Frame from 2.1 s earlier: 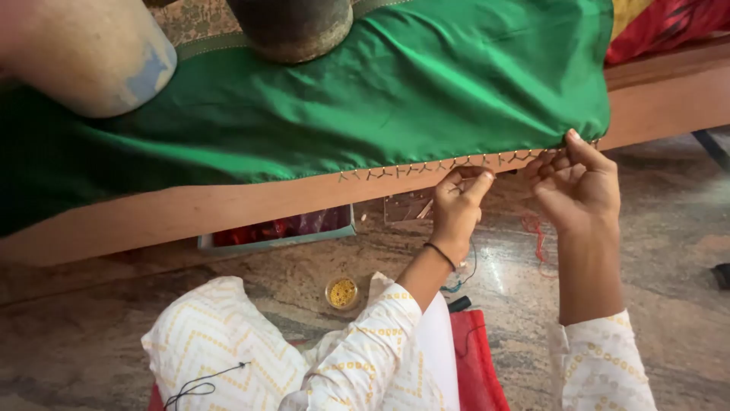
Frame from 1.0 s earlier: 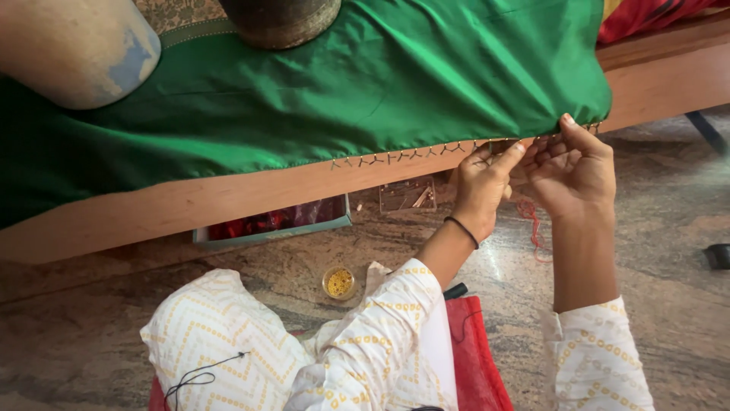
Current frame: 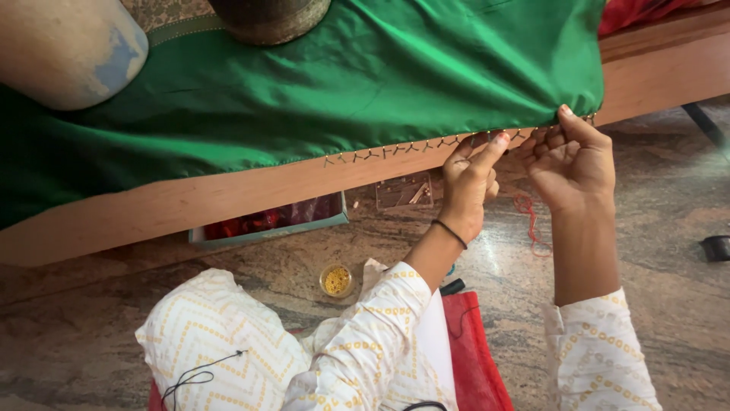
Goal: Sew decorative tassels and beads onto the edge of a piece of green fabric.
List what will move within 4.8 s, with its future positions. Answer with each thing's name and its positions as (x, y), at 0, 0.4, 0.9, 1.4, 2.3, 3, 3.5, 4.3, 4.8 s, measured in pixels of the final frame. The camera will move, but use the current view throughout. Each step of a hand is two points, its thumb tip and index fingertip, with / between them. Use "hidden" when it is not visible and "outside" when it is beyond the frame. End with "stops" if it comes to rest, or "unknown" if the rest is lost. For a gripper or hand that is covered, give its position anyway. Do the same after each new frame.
green satin fabric: (348, 91) (347, 89) (347, 86) (352, 87) (359, 83) (359, 79) (149, 171) stops
needle with dark thread: hidden hidden hidden hidden hidden hidden (499, 226) (317, 330) (371, 328)
left hand: (502, 139)/(503, 139) (510, 138)/(507, 144) (527, 141)/(529, 142) (527, 133)/(526, 136) (540, 134)/(543, 137) (539, 130)/(541, 136) (517, 153)/(514, 152) (31, 309)/(19, 318) (336, 246)/(341, 241)
right hand: (564, 108)/(562, 106) (566, 110)/(563, 112) (578, 113)/(572, 114) (582, 110)/(577, 112) (578, 112)/(572, 112) (564, 129)/(572, 119) (513, 187)/(490, 180) (571, 312)/(562, 308) (416, 291)/(419, 287)

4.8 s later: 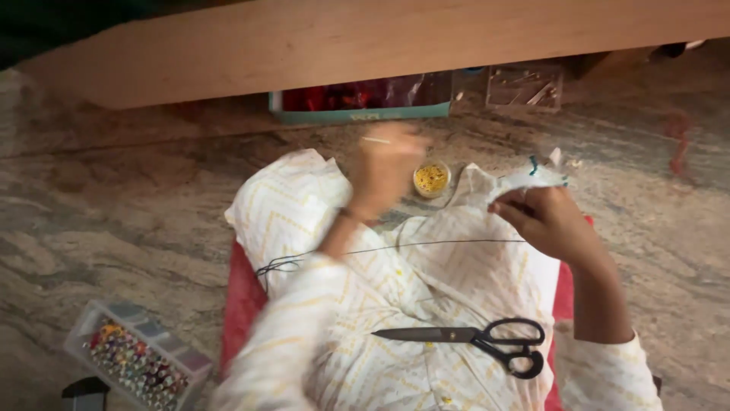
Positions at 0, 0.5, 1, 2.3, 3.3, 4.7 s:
green satin fabric: (51, 21) (51, 21) (51, 21) (51, 21) (51, 21) outside
needle with dark thread: (439, 241) (491, 190) (501, 202) (483, 143) (505, 107) (487, 49)
left hand: (418, 151)/(424, 147) (449, 195)/(448, 192) (424, 170)/(414, 162) (462, 113)/(490, 109) (484, 92)/(509, 91) (470, 33)/(477, 40)
right hand: (498, 211)/(499, 208) (549, 198)/(547, 193) (556, 205)/(559, 208) (495, 135)/(501, 127) (512, 118)/(519, 109) (487, 52)/(495, 43)

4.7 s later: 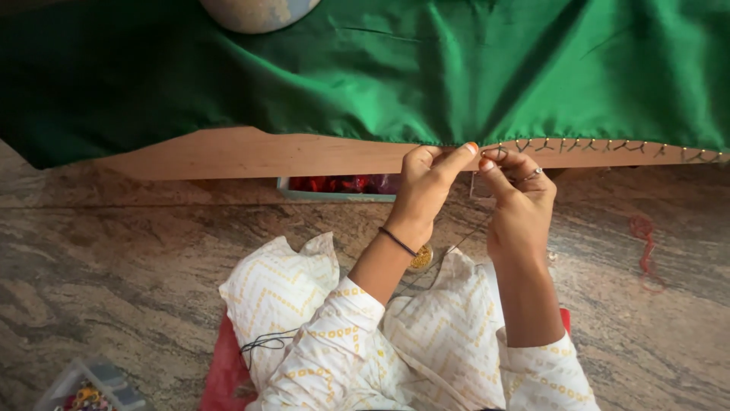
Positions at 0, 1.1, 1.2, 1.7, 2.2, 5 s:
green satin fabric: (376, 78) (374, 73) (371, 76) (356, 90) (364, 117) (371, 39)
needle with dark thread: (485, 160) (480, 149) (478, 144) (497, 124) (502, 165) (496, 180)
left hand: (469, 148)/(476, 152) (473, 146)/(483, 148) (475, 149)/(487, 154) (469, 154)/(477, 152) (486, 254)/(489, 257) (481, 152)/(491, 155)
right hand: (485, 162)/(492, 156) (526, 154)/(530, 155) (492, 142)/(507, 128) (525, 124)/(527, 120) (685, 322)/(687, 313) unknown

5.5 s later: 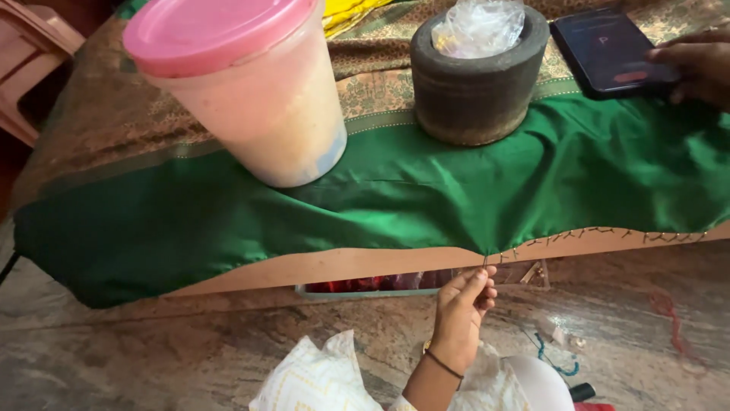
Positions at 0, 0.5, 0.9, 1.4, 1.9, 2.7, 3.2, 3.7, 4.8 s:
green satin fabric: (376, 194) (375, 178) (382, 203) (369, 188) (374, 195) (302, 244) (367, 208) (358, 215) (382, 234)
needle with dark thread: (488, 265) (492, 263) (497, 314) (440, 262) (440, 262) outside (494, 340) (507, 336) (504, 340)
dark smartphone: (613, 51) hidden hidden hidden hidden hidden hidden (615, 91) (615, 91)
left hand: (481, 274)/(491, 273) (489, 279)/(499, 277) (482, 300)/(491, 297) (432, 270)/(439, 269) (436, 276)/(437, 272) (471, 283)/(478, 279) (481, 300)/(489, 297) (461, 287)/(467, 282) (501, 375)/(491, 373)
right hand: (653, 52)/(646, 55) (667, 176)/(664, 172) outside unknown

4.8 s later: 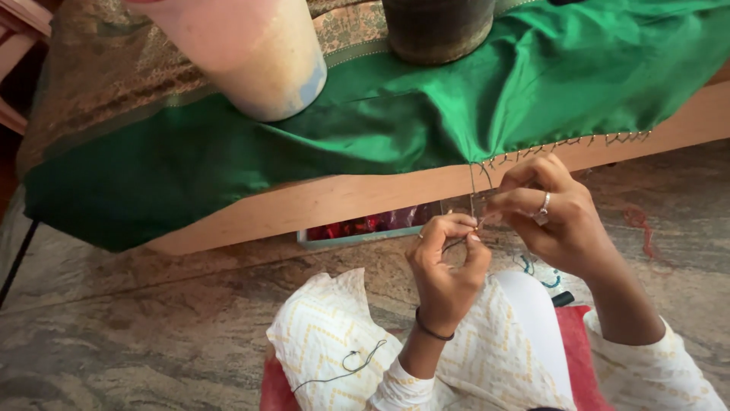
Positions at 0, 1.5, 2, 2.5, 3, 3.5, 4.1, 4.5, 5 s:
green satin fabric: (365, 126) (370, 123) (379, 122) (377, 131) (376, 123) (371, 124) (372, 121) (377, 119) (381, 118)
needle with dark thread: (477, 208) (477, 205) (490, 199) (482, 209) (481, 195) (485, 190) (483, 189) (490, 183) (496, 171)
left hand: (475, 237)/(466, 234) (472, 229)/(472, 232) (488, 232)/(490, 225) (478, 198)/(484, 195) (473, 201)/(472, 210) (481, 200)/(480, 205) (470, 193)/(469, 197) (479, 179)/(479, 192) (490, 171)/(489, 167)
right hand: (503, 218)/(491, 208) (568, 281)/(559, 279) (549, 268)/(546, 255) (521, 293)/(510, 285) (485, 190)/(473, 190) (493, 193)/(497, 182) (499, 190)/(500, 183) (506, 188)/(499, 181) (503, 170)/(501, 167)

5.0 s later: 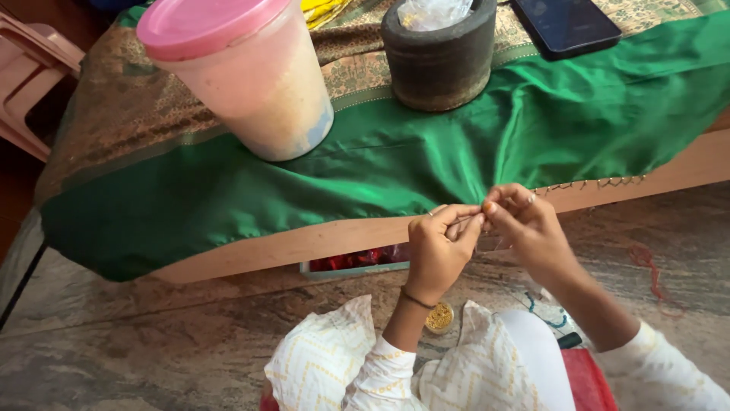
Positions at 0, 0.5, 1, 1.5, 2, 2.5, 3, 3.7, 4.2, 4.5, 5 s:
needle with dark thread: (482, 213) (476, 207) (467, 225) (463, 225) (473, 223) (482, 208) (482, 211) (465, 226) (461, 231) (465, 236) (471, 217)
left hand: (476, 215)/(476, 211) (473, 210)/(477, 209) (458, 236)/(456, 232) (454, 227)/(443, 220) (459, 218)/(460, 228) (475, 195)/(475, 205) (470, 208)/(471, 205) (452, 231)/(450, 224) (456, 235)/(459, 236) (458, 243)/(459, 243) (458, 216)/(466, 216)
right hand: (491, 211)/(489, 209) (480, 206)/(484, 195) (479, 230)/(479, 224) (482, 219)/(479, 220) (482, 227)/(483, 221) (487, 223)/(484, 207) (491, 208)/(489, 204) (481, 228)/(481, 219) (483, 215)/(476, 220) (488, 231)/(483, 233) outside

